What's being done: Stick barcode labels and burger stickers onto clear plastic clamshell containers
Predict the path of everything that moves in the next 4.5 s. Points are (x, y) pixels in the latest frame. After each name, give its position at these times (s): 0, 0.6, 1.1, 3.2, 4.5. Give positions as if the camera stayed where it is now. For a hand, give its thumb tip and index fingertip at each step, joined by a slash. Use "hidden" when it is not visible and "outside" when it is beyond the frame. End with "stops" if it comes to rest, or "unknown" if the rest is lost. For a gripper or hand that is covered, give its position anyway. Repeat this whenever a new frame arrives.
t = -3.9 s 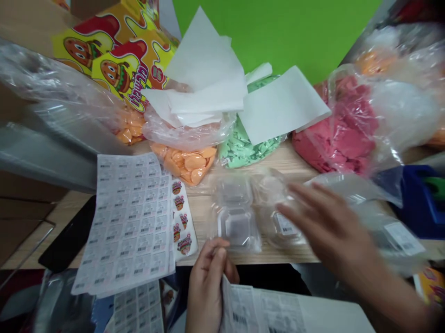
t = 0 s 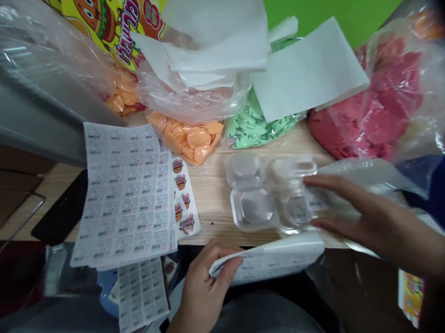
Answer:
barcode label sheet: (271, 259) (253, 268) (262, 280) (272, 283) (300, 286)
left hand: (236, 255)/(242, 261) (247, 270)/(251, 271) (218, 241)/(216, 271) (242, 260)/(250, 249) (244, 264)/(250, 265)
right hand: (311, 216)/(303, 182) (274, 255)/(267, 236) unknown

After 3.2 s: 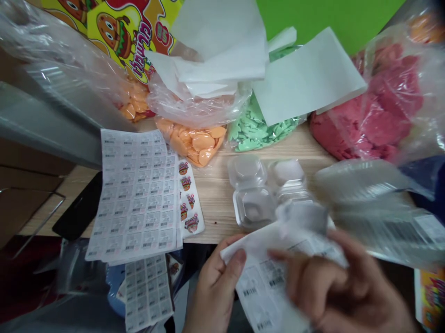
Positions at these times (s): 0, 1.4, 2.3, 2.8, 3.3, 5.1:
barcode label sheet: (271, 277) (301, 284) (295, 282) (291, 280) (284, 276) (284, 267)
clear clamshell container: (252, 191) (252, 186) (288, 174) (288, 174) (288, 174) hidden
clear clamshell container: hidden hidden (249, 191) (249, 191) (251, 189) (301, 192)
white barcode label: hidden (253, 155) (303, 164) (256, 206) (256, 203) (317, 212)
left hand: (243, 255)/(252, 246) (246, 263)/(252, 264) unknown
right hand: (327, 303)/(334, 231) (258, 221)/(268, 166) (313, 228)/(318, 175) (262, 199)/(260, 173) (259, 191)/(258, 171) (352, 265)/(331, 222)

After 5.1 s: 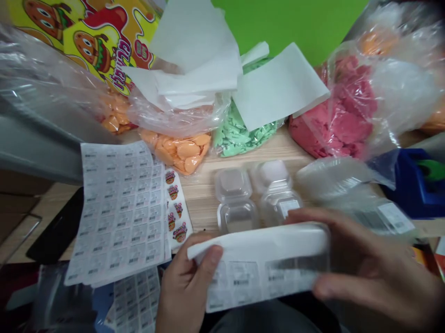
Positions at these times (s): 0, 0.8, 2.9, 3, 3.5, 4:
barcode label sheet: (261, 266) (265, 277) (229, 267) (237, 280) (247, 274) (244, 284)
white barcode label: hidden hidden (292, 242) (254, 218) (236, 218) (241, 213)
left hand: (218, 246)/(214, 253) (191, 243)/(196, 223) (199, 266)/(203, 272) (215, 280)/(222, 285) (231, 261)/(234, 269) (226, 266)/(230, 268)
right hand: (318, 257)/(301, 219) (304, 239)/(308, 216) (294, 226)/(278, 227) (266, 211)/(264, 187) (243, 213)/(240, 186) (242, 230)/(234, 199)

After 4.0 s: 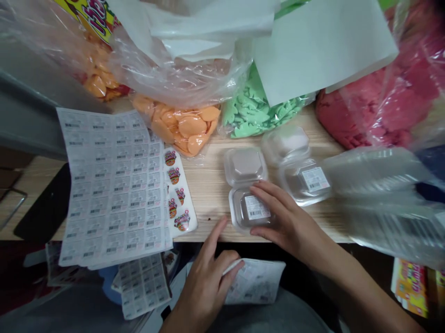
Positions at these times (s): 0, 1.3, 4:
barcode label sheet: (254, 281) (278, 284) (244, 298)
clear clamshell container: (249, 189) (297, 167) (288, 170)
white barcode label: (257, 207) (316, 182) (308, 184)
left hand: (234, 260)/(238, 262) (257, 262)/(259, 270) (221, 280)/(226, 281)
right hand: (256, 226)/(250, 191) (334, 187)/(324, 149) (297, 236)/(328, 184)

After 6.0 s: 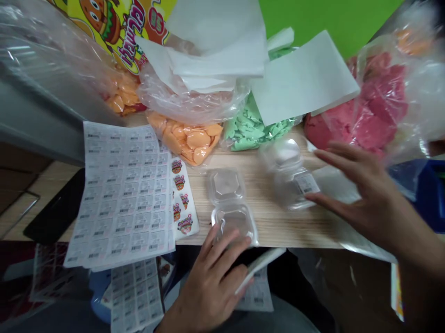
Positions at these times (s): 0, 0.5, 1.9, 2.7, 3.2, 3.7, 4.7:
barcode label sheet: (259, 277) (248, 280) (258, 277) (262, 270) (270, 257) (309, 254) (255, 281)
clear clamshell container: (231, 205) (231, 205) (228, 203) (269, 185) (293, 174) stops
white barcode label: (314, 146) (235, 232) (236, 207) (281, 193) (309, 185) stops
white barcode label: hidden hidden hidden hidden hidden (230, 290) (234, 223)
left hand: (246, 273)/(247, 275) (236, 290)/(238, 289) (230, 272)/(237, 269) (257, 244)/(255, 249) (226, 243)/(229, 252) (210, 255)/(246, 249) (228, 261)/(235, 264)
right hand: (308, 197)/(309, 160) (234, 221)/(226, 199) (236, 227)/(231, 195) unknown

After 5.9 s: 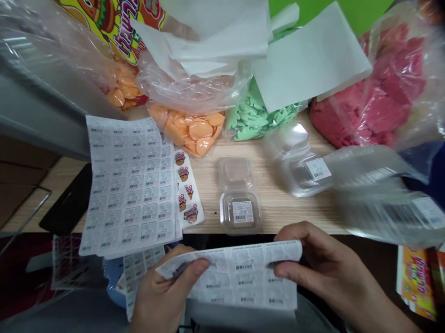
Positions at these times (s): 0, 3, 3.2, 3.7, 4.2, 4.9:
barcode label sheet: (240, 275) (262, 254) (259, 253) (254, 246) (257, 253) (264, 249)
white barcode label: hidden (281, 202) (244, 211) (240, 209) (245, 207) (247, 199)
white barcode label: hidden (340, 127) (266, 157) (253, 165) (252, 163) (250, 159)
left hand: (206, 257)/(200, 268) (237, 265)/(243, 273) (234, 265)/(240, 270) (241, 254)/(242, 261) (240, 240)/(243, 242) (245, 244)/(246, 246)
right hand: (276, 266)/(281, 254) (310, 186)/(371, 120) (248, 203)/(270, 159) (250, 202)/(262, 166) (242, 218)/(251, 175) (248, 217)/(260, 158)

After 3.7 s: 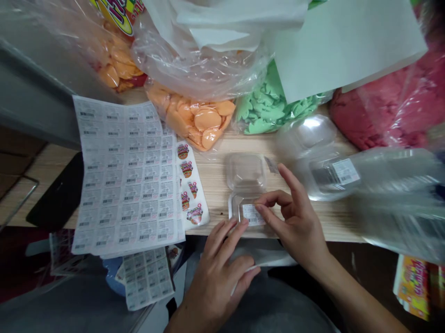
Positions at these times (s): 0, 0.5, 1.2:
barcode label sheet: (266, 254) (269, 261) (276, 258)
white barcode label: (253, 215) (257, 210) (264, 204)
left hand: (251, 262)/(252, 269) (249, 246)/(253, 247) (255, 251)/(256, 252)
right hand: (264, 206)/(282, 167) (254, 224)/(270, 176) (264, 226)/(280, 157)

